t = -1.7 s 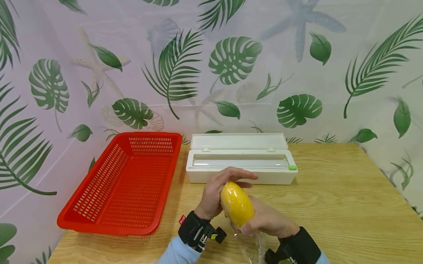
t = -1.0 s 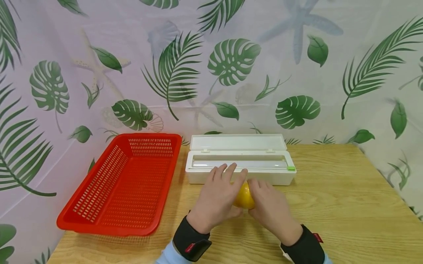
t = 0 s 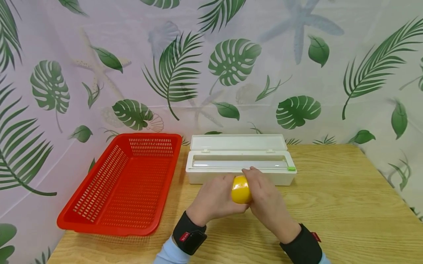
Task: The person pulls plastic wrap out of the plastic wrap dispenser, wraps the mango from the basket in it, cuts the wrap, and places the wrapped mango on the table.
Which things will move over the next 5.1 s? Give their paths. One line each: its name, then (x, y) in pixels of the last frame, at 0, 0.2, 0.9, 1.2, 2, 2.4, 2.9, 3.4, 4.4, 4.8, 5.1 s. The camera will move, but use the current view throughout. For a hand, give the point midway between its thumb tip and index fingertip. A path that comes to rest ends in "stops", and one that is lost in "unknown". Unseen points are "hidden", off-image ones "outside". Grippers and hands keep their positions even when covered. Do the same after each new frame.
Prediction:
yellow mango in plastic wrap: (241, 190) (244, 189) (247, 187) (248, 185) (248, 184) (244, 187) (239, 191) (245, 198) (245, 191) (243, 187) (244, 186)
left hand: (247, 189) (247, 189) (248, 185) (247, 182) (252, 180) (249, 177) (248, 191) (250, 197) (246, 188) (244, 185) (244, 183)
right hand: (250, 178) (252, 177) (253, 178) (254, 180) (259, 178) (255, 179) (250, 181) (252, 189) (248, 178) (248, 180) (248, 176)

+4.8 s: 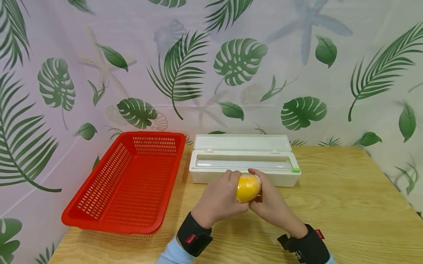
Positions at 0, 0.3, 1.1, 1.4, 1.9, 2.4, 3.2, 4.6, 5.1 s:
yellow mango in plastic wrap: (247, 188) (248, 187) (252, 192) (252, 206) (251, 206) (255, 203) (260, 200) (246, 188) (246, 191)
left hand: (248, 186) (248, 184) (260, 193) (265, 203) (267, 203) (263, 200) (266, 192) (250, 182) (254, 189)
right hand: (252, 182) (252, 177) (261, 167) (259, 180) (255, 181) (255, 177) (262, 172) (251, 179) (258, 177)

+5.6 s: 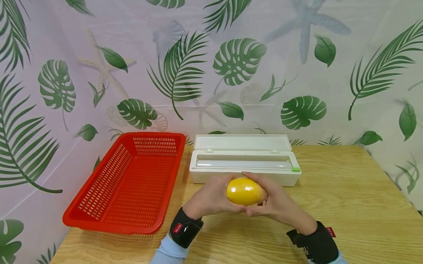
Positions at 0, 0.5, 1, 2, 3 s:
yellow mango in plastic wrap: (246, 191) (246, 196) (245, 193) (242, 201) hidden
left hand: (250, 191) (249, 196) (249, 189) (242, 196) unknown
right hand: (248, 185) (255, 191) (255, 186) (250, 196) unknown

